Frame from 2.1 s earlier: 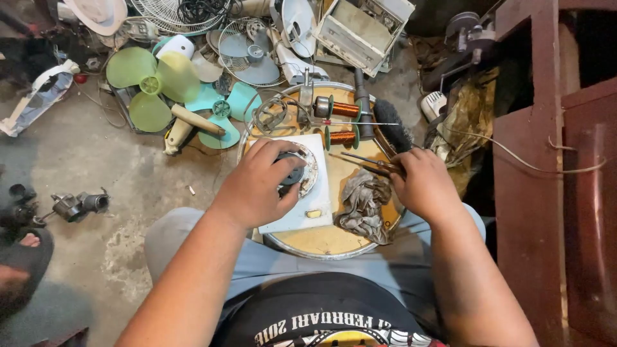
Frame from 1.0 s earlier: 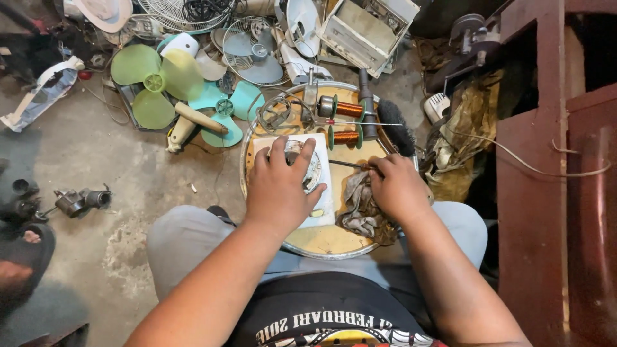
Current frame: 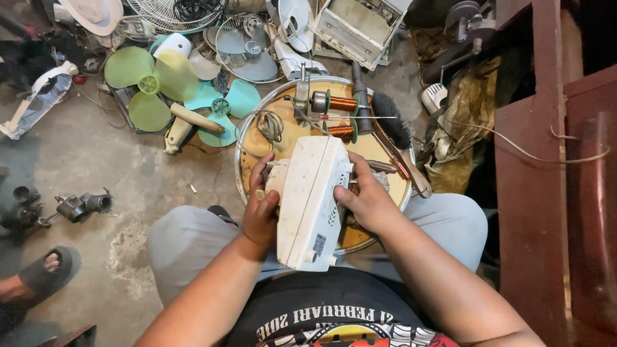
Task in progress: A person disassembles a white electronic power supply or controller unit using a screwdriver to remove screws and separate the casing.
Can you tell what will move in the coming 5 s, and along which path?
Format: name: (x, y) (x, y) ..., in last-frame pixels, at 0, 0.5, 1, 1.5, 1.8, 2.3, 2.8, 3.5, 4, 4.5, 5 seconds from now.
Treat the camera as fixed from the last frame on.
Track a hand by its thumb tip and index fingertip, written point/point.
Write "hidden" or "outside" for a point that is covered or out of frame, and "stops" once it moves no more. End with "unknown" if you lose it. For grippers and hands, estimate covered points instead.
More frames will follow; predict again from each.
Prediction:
white blender base unit: (308, 200) (303, 203) (303, 199) (298, 195) (300, 195) (311, 197) (326, 196) (339, 210) (335, 208) (336, 207) (334, 199)
screwdriver with clear and red handle: (347, 118) (347, 118) (347, 118) (347, 118) (347, 113) (362, 107) (448, 125) (339, 228) (319, 221) (312, 218) (284, 200)
left hand: (273, 194)/(271, 153) (272, 179)/(276, 157) (302, 187)/(257, 139) (281, 173)/(262, 148) (279, 175)/(259, 148) (291, 175)/(269, 150) (300, 166)/(279, 147) (308, 187)/(295, 154) (299, 181)/(289, 151) (300, 181)/(288, 156) (301, 178)/(282, 152)
right hand: (332, 188)/(343, 153) (310, 198)/(325, 146) (345, 160)/(346, 127) (371, 125)/(375, 119) (379, 117)/(383, 114) (394, 115)/(395, 110) (404, 162)/(427, 132) (333, 218)/(341, 208) (331, 218)/(335, 209) (325, 210)/(334, 211) (304, 182)/(319, 162)

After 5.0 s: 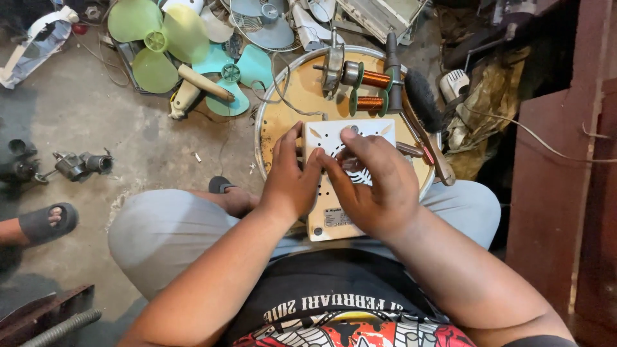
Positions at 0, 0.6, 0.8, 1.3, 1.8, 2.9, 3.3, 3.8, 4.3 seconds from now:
screwdriver with clear and red handle: (339, 159) (364, 167) (365, 187) (357, 192) (355, 191) (332, 171) (327, 169) (331, 151) (335, 156)
left hand: (317, 154)/(298, 125) (318, 154)/(304, 130) (315, 162)/(303, 134) (314, 165)/(303, 134) (314, 162)/(303, 132) (319, 153)/(304, 128) (321, 152)/(302, 127) (318, 155)/(303, 126) (315, 162)/(321, 155)
right hand: (327, 156)/(350, 133) (364, 182)/(378, 159) (370, 217)/(387, 214) (357, 211)/(365, 217) (354, 206)/(361, 212) (331, 182)/(326, 175) (317, 179)/(326, 169) (326, 166)/(330, 138) (322, 175)/(326, 156)

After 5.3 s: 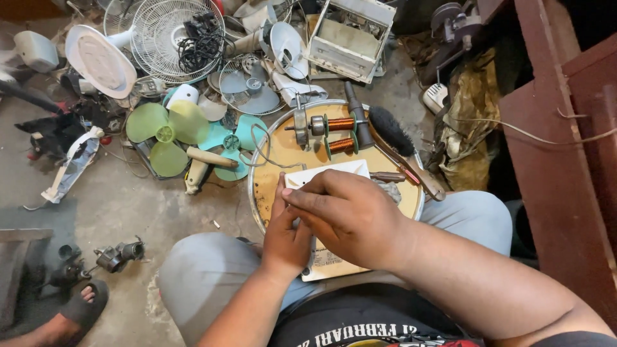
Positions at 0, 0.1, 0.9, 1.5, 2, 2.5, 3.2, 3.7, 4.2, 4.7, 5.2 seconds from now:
white blender base unit: (335, 219) (335, 218) (341, 219) (336, 224) (343, 218) (348, 221) (348, 222) (346, 226) (348, 225) (346, 224) (343, 222)
screwdriver with clear and red handle: (297, 214) (298, 214) hidden hidden hidden (313, 218) (318, 220) (325, 228) (330, 230) (313, 229) (302, 218)
left hand: (311, 215)/(311, 194) (314, 214)/(312, 191) (310, 231)/(307, 208) (304, 252)/(303, 227) (316, 227)/(315, 202) (338, 219)/(296, 177) (336, 230)/(323, 201) (338, 238)/(324, 206) (340, 239)/(325, 206) (330, 229)/(328, 212) (321, 219)/(293, 180)
right hand: (303, 210)/(285, 192) (307, 216)/(284, 194) (309, 209)/(301, 189) (314, 198)/(315, 188) (318, 206)/(307, 189) (320, 219)/(299, 210) (337, 238)/(328, 228) (345, 244)/(333, 243) (356, 245)/(336, 245) (339, 243)/(319, 238) (309, 234)/(300, 217)

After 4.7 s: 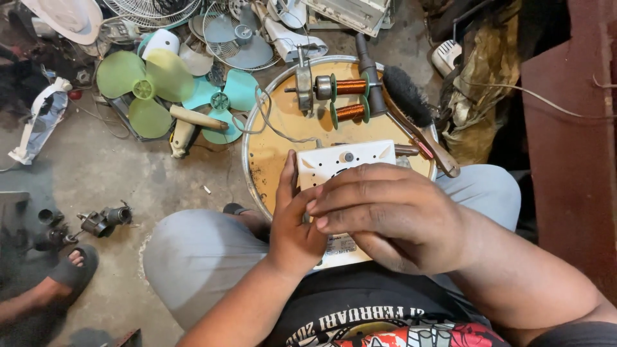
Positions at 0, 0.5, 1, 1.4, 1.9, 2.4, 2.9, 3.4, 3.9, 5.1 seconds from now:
screwdriver with clear and red handle: (316, 214) (303, 200) (303, 197) (303, 194) (300, 197) (304, 193) (301, 193) (300, 198) stops
left hand: (331, 207)/(329, 187) (321, 195)/(290, 151) (325, 188)/(310, 152) (319, 191)/(295, 151) (316, 191)/(302, 150) (314, 189)/(297, 151) (312, 193)/(303, 156) (315, 191)/(312, 152) (315, 196)/(299, 151) (314, 196)/(307, 162)
right hand: (346, 230)/(322, 226) (311, 218)/(300, 200) (295, 216)/(281, 196) (310, 199)/(279, 164) (312, 201)/(281, 181) (312, 194)/(289, 167) (316, 196)/(287, 172) (299, 208)/(278, 181) (314, 203)/(278, 175) (305, 190)/(290, 173)

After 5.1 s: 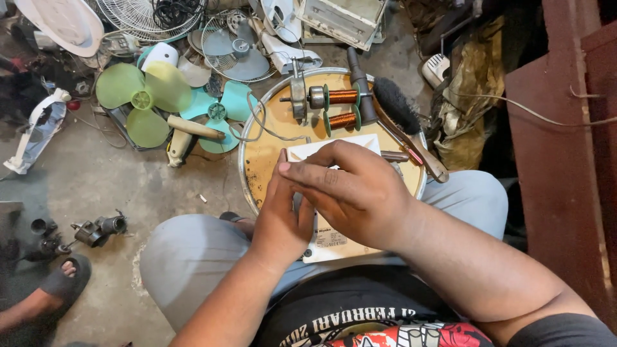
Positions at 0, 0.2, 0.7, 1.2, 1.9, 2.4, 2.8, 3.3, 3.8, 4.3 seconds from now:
white blender base unit: (336, 197) (336, 196) (347, 203) (351, 205) (348, 205) (348, 205) (343, 203) stops
screwdriver with clear and red handle: (296, 195) (297, 176) (320, 203) (347, 214) (355, 218) (453, 193) (409, 201) (407, 196) (400, 201) (409, 201)
left hand: (310, 196)/(303, 163) (321, 204)/(292, 158) (337, 212)/(291, 162) (341, 221)/(295, 165) (339, 222)/(293, 167) (337, 221)/(293, 167) stops
right hand: (301, 187)/(286, 169) (309, 181)/(285, 154) (337, 218)/(314, 203) (364, 229)/(342, 216) (364, 244)/(365, 232) (495, 202)/(537, 202) (413, 214)/(429, 216) (414, 205)/(422, 207) (404, 217)/(404, 212) (416, 219)/(422, 217)

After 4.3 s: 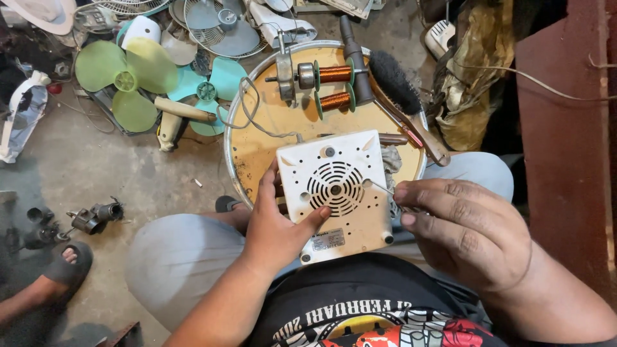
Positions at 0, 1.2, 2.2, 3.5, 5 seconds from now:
white blender base unit: (335, 196) (336, 195) (335, 185) (334, 186) (329, 184)
screwdriver with clear and red handle: (398, 200) (394, 189) (393, 162) (375, 154) (369, 161)
left hand: (326, 214)/(279, 162) (325, 213)/(279, 162) (328, 192)/(273, 153) (343, 193)/(350, 140) (359, 170)/(367, 155)
right hand: (406, 219)/(412, 217) (397, 206)/(402, 200) (426, 130)/(431, 173) (368, 125)/(399, 125) (370, 174)/(395, 158)

